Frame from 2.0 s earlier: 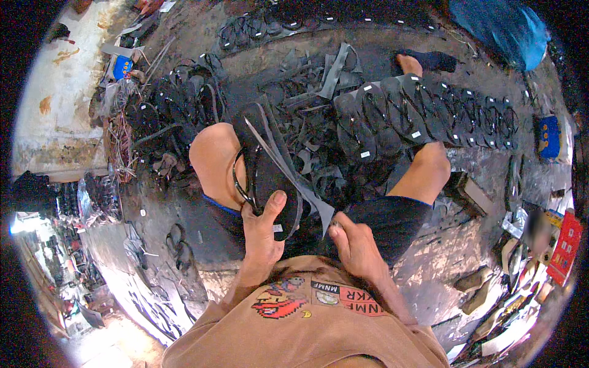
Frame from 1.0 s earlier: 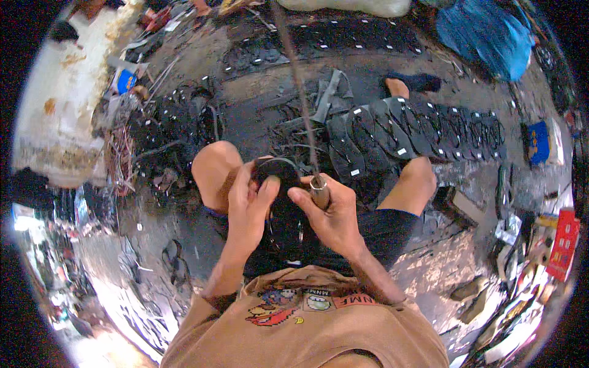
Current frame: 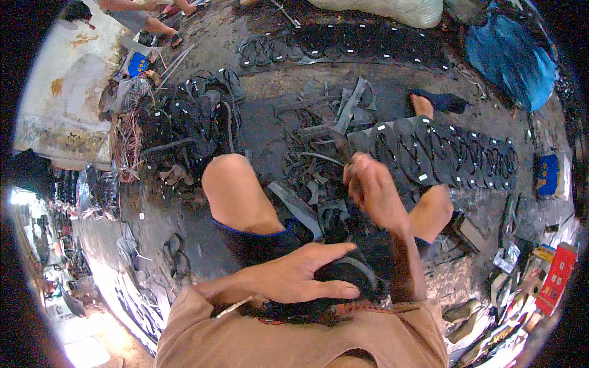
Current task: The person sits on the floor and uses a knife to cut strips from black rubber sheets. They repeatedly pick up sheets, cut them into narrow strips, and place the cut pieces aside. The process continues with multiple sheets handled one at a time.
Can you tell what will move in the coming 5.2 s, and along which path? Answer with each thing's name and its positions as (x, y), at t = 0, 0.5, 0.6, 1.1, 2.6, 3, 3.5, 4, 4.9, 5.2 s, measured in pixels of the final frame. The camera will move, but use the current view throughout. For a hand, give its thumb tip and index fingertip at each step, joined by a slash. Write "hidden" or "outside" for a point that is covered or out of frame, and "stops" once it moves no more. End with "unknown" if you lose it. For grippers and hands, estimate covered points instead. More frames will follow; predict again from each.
long knife: (344, 150) (360, 191) (352, 221) (322, 203) (361, 209) (350, 161) (335, 139) (329, 112) (328, 249) (295, 194)
black flip-flop: (336, 281) (294, 167) (296, 170) (285, 188) hidden hidden hidden hidden hidden hidden
black flip-flop: hidden hidden hidden hidden hidden hidden hidden (286, 171) (284, 257) (288, 255)
left hand: (345, 270)/(349, 243) (310, 172)/(315, 163) (308, 173)/(312, 165) (315, 220)/(305, 193) (344, 156)/(342, 165) (343, 165)/(338, 168) (342, 164)/(339, 173) (302, 222)/(299, 222) (286, 208)/(298, 206) (301, 216)/(306, 207)
right hand: (365, 165)/(357, 183) (376, 249)/(372, 241) (363, 264)/(361, 258) (357, 242)/(361, 238) (357, 227)/(360, 230) (349, 200)/(356, 201) (340, 186)/(339, 172) (331, 127)/(311, 139) (351, 285)/(357, 279) (345, 217)/(344, 205)

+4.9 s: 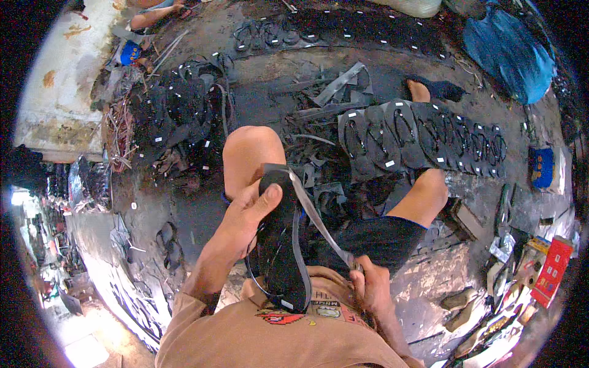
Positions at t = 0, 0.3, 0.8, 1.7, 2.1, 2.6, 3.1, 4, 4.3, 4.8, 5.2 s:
long knife: (324, 232) (290, 172) (361, 77) (370, 161) (301, 173) (339, 44) (333, 187) (352, 184) (358, 183) (354, 238) (343, 224)
black flip-flop: (280, 239) (284, 236) (282, 116) (282, 153) (286, 158) (289, 162) (286, 243) (258, 142) (284, 159) (293, 167) (293, 164)
left hand: (282, 185)/(294, 185) (299, 193)/(303, 186) (305, 118)/(312, 109) (297, 168)/(291, 159) (291, 169)/(291, 168) (297, 195)/(289, 183) (279, 186)/(287, 180) (230, 160)/(230, 140) (296, 178)/(284, 157) (306, 186)/(285, 165) (309, 188)/(294, 166)
right hand: (350, 269)/(355, 263) (344, 195)/(342, 184) (370, 151)/(369, 120) (362, 176)/(357, 176) (328, 217)/(333, 212) (345, 84)/(338, 90) (361, 252)/(354, 239) (350, 149)/(341, 148) (382, 244)/(374, 235) (368, 279)/(366, 272) (356, 275)/(358, 266)

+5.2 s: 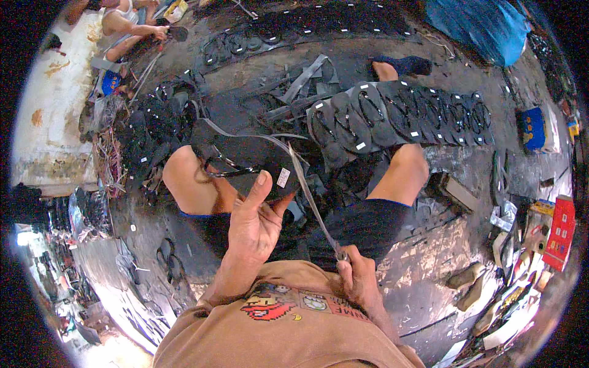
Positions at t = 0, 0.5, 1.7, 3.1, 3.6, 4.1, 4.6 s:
long knife: (318, 213) (272, 179) (401, 199) (305, 111) (284, 104) (288, 77) (298, 229)
black rubber sheet of flip-flops: (399, 117) (399, 117) (397, 111) (378, 112) (394, 114) stops
black flip-flop: (247, 160) (243, 176) hidden hidden hidden hidden hidden
black flip-flop: hidden hidden hidden hidden (263, 151) (260, 204) (257, 238)
left hand: (262, 179)/(249, 162) (266, 211)/(260, 191) (330, 125)/(318, 133) (301, 127)/(303, 137) (272, 167)/(269, 167) (246, 160)/(249, 153) (250, 193)/(257, 190)
right hand: (338, 263)/(340, 254) (313, 216)/(321, 218) (395, 193)/(395, 190) (319, 149)/(321, 137) (289, 133)/(290, 145) (298, 173)/(300, 149) (329, 265)/(335, 258)

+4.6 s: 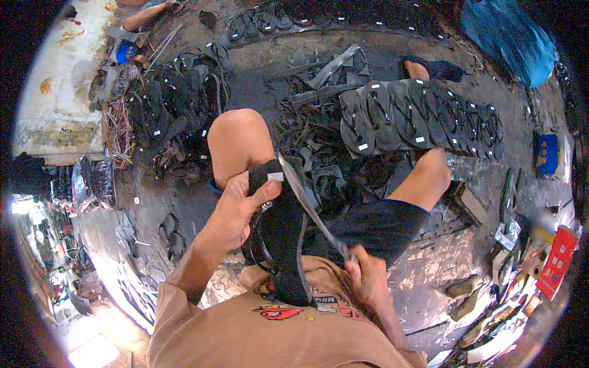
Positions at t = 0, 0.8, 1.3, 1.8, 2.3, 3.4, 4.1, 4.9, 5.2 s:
long knife: (318, 221) (428, 104) (344, 185) (284, 133) (292, 154) (317, 201) (327, 189) (336, 177) (386, 196)
black flip-flop: (281, 230) (249, 103) (280, 137) (269, 149) (270, 158) (276, 230) (269, 72) (277, 145) (259, 140)
left hand: (280, 181)/(286, 177) (256, 119)/(250, 104) (318, 167)/(279, 135) (299, 195)/(289, 166) (285, 186)/(277, 172) (272, 169)/(284, 172) (307, 183)/(313, 168) (306, 175)/(295, 158) (279, 182)/(274, 147)
right hand: (344, 262)/(350, 255) (404, 163)/(392, 155) (366, 233)/(371, 232) (319, 178)/(326, 176) (327, 197)/(330, 197) (351, 246)/(351, 237) (398, 153)/(390, 155) (363, 220)/(370, 214) (399, 182)/(383, 190)

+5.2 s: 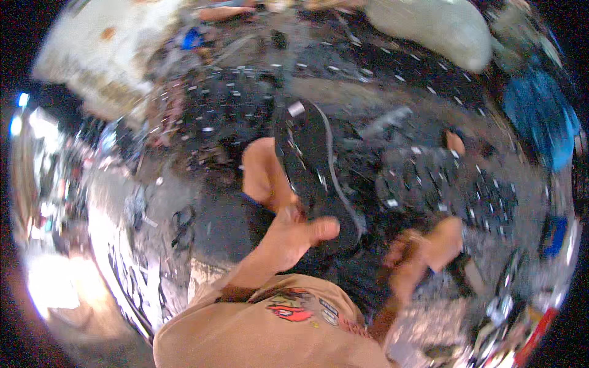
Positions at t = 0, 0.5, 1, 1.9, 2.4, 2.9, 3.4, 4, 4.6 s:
long knife: (399, 249) (441, 281) (386, 225) (358, 156) (378, 148) (418, 131) (337, 256) (414, 166) (370, 238)
black rubber sheet of flip-flops: (444, 186) (445, 187) (444, 183) (432, 177) (444, 185) stops
black flip-flop: hidden hidden hidden hidden (342, 176) (345, 221) (297, 249) (305, 160) (339, 167)
left hand: (322, 213)/(324, 183) (404, 197)/(386, 190) (378, 168)/(366, 170) (377, 174)/(370, 173) (339, 208)/(325, 181) (350, 222)/(342, 190) (320, 200)/(323, 205) (301, 167)/(310, 155) (355, 183)/(354, 171)
right hand: (414, 239)/(399, 243) (459, 271)/(447, 267) (378, 243)/(377, 249) (359, 203)/(364, 193) (354, 152)/(354, 157) (369, 171)/(370, 165) (349, 297)/(354, 295) (411, 183)/(399, 179) (369, 282)/(374, 276)

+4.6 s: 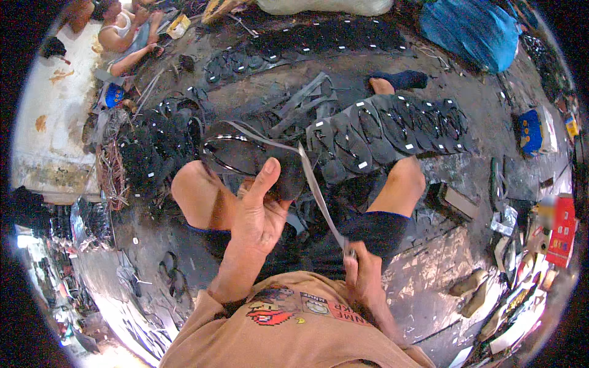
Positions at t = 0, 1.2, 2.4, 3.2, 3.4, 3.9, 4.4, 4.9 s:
long knife: (326, 212) hidden (292, 237) (344, 223) (327, 230) (273, 183) (463, 197) (333, 167)
black rubber sheet of flip-flops: (388, 131) (388, 131) (388, 131) (388, 131) (388, 131) (388, 131) (386, 130) (375, 125)
black flip-flop: (250, 158) (257, 198) (258, 256) (237, 171) (250, 177) (256, 196) hidden hidden
left hand: (271, 167)/(268, 155) (260, 211)/(259, 210) (252, 220)/(258, 217) (257, 187)/(251, 171) (270, 194)/(263, 180) (286, 244)/(281, 216) (329, 155)/(327, 162) (307, 129)/(305, 140)
right hand: (344, 254)/(348, 247) (287, 145)/(292, 153) (326, 266)/(332, 262) (348, 225)/(339, 219) (349, 267)/(348, 262) (308, 205)/(310, 209) (451, 209)/(436, 206) (334, 206)/(336, 211)

